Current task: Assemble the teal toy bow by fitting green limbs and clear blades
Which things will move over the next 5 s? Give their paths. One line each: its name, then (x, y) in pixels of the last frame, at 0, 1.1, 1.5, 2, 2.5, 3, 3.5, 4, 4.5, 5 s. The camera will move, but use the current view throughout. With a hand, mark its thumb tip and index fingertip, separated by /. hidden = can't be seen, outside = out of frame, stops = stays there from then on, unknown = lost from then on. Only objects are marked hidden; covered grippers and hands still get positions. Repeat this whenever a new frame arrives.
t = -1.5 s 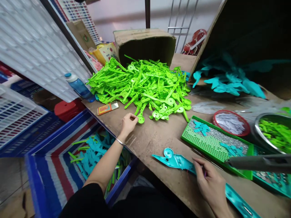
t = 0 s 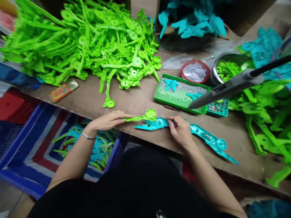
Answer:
green plastic bow limb half: (140, 117) (138, 112) (138, 112) (138, 116) (136, 117) (137, 117) (136, 117) (136, 117) (137, 117) (132, 115)
left hand: (125, 120)/(134, 116) (142, 119)/(154, 114) (144, 120)/(154, 117) (149, 142)/(154, 118) (144, 126)/(143, 125) (135, 122)/(135, 119) (134, 120)/(130, 115) (141, 120)/(136, 116) (142, 121)/(138, 116) (141, 125)/(136, 117)
right hand: (169, 120)/(166, 120) (171, 122)/(167, 122) (171, 123)/(167, 123) (172, 124)/(167, 123) (148, 123)/(144, 116) (142, 116)/(142, 118) (142, 119)/(142, 121) (142, 121)/(141, 119) (141, 126)/(138, 122) (135, 123)/(130, 125)

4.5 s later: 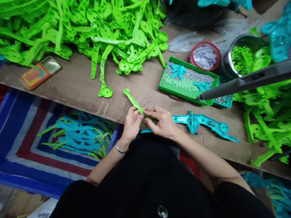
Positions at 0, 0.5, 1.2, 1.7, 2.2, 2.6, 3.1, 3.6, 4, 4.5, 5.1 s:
left hand: (146, 114)/(140, 108) (145, 117)/(139, 108) (140, 111)/(135, 106) (141, 108)/(135, 106) (140, 109)/(134, 108) (141, 110)/(134, 108) (141, 109)/(134, 108) (139, 108)/(133, 101) (138, 106)/(133, 104) stops
right hand: (146, 119)/(142, 114) (139, 116)/(133, 118) (136, 109)/(134, 110) (136, 102)/(135, 104) (134, 103)/(128, 102) (137, 105)/(129, 103) (135, 103)/(127, 97) stops

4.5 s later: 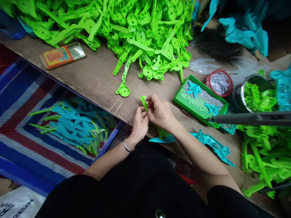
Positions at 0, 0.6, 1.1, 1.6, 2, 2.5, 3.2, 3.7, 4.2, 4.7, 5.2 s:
teal plastic bow body: (198, 136) (198, 136) (198, 136) (198, 136) (198, 136) (198, 136) (198, 136) (198, 136) (201, 144) stops
green plastic bow limb half: (149, 115) (150, 115) (147, 109) (154, 117) (153, 116) (154, 117) (153, 116) (155, 117) (158, 117) stops
left hand: (154, 111)/(149, 109) (154, 112)/(148, 109) (153, 113)/(148, 110) (155, 112)/(148, 108) (160, 120)/(150, 107) (160, 123)/(146, 101) (159, 123)/(144, 101) (159, 123)/(154, 105) (168, 142)/(175, 125) (169, 141)/(174, 132) (167, 140)/(176, 133)
right hand: (151, 110)/(146, 102) (152, 109)/(147, 102) (148, 117)/(142, 115) (162, 132)/(163, 125) (161, 132)/(156, 125) (164, 130)/(160, 130) (163, 128)/(162, 131) (169, 135)/(165, 135) (169, 130)/(166, 132) (175, 131)/(173, 132) (182, 135)/(177, 134)

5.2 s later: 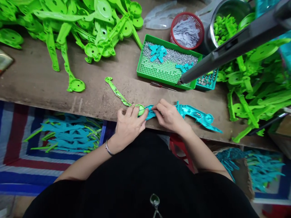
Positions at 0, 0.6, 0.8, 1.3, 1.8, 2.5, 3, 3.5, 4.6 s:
teal plastic bow body: (179, 111) (179, 110) (179, 110) (179, 110) (179, 105) (179, 105) stops
clear plastic blade: hidden hidden hidden hidden hidden hidden (102, 94) (117, 100) (121, 100)
left hand: (143, 120)/(149, 110) (143, 119)/(150, 109) (142, 120)/(149, 110) (142, 120)/(150, 109) (143, 113)/(148, 104) unknown
right hand: (155, 110)/(152, 111) (160, 109)/(154, 111) (164, 108)/(159, 109) (167, 108)/(163, 109) (169, 107)/(162, 106) stops

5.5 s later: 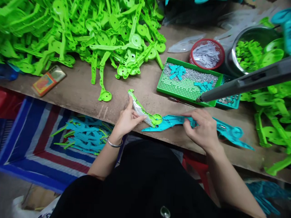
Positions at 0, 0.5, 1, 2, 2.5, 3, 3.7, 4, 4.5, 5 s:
green plastic bow limb half: (101, 77) (101, 77) (101, 77) (101, 77) (101, 77) (101, 79) (101, 84) (98, 91) stops
green plastic bow limb cover: hidden hidden hidden hidden hidden hidden hidden (127, 68) (171, 64) (146, 102)
left hand: (146, 117)/(130, 96) (141, 113)/(133, 96) (139, 112)/(139, 102) (142, 115)/(141, 104) (142, 115)/(141, 105) (110, 94)/(98, 84) (111, 87)/(104, 81) (130, 79)/(128, 72) (151, 105)/(150, 101) (126, 90)/(127, 83)
right hand: (185, 118)/(180, 117) (153, 112)/(148, 112) (146, 110)/(144, 110) (148, 108)/(147, 111) (145, 109)/(146, 111) (151, 105)/(149, 107) (155, 104)/(153, 106) (155, 108)/(153, 109) (152, 84)/(152, 64) (151, 114)/(150, 100)

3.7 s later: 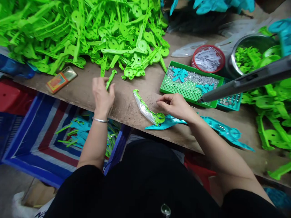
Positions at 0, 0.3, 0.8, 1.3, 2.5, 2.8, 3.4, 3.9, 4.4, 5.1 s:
clear plastic blade: (144, 110) (144, 110) (144, 110) (144, 110) (139, 103) (139, 105) (142, 111) (142, 111) (143, 111) (145, 110)
green plastic bow limb half: (109, 84) (106, 90) stops
green plastic bow limb cover: hidden (133, 70) (175, 66) (150, 101) (142, 103) (142, 102) (146, 107) (146, 107) (145, 107) (148, 105)
left hand: (118, 86)/(112, 81) (136, 80)/(134, 73) (155, 102)/(154, 99) (132, 89)/(133, 83) (137, 91)/(134, 86) (138, 88)/(136, 90) (137, 92)/(135, 91) (159, 116)/(151, 112) (159, 117)/(151, 114) (164, 122)/(155, 113)
right hand: (158, 103)/(156, 105) (159, 106)/(156, 108) (157, 83)/(157, 66) (154, 112)/(153, 100) (141, 111)/(143, 95) (139, 110)/(142, 96) (138, 102)/(137, 103) (137, 102)/(137, 104) (154, 107)/(158, 113) (155, 105)/(157, 109)

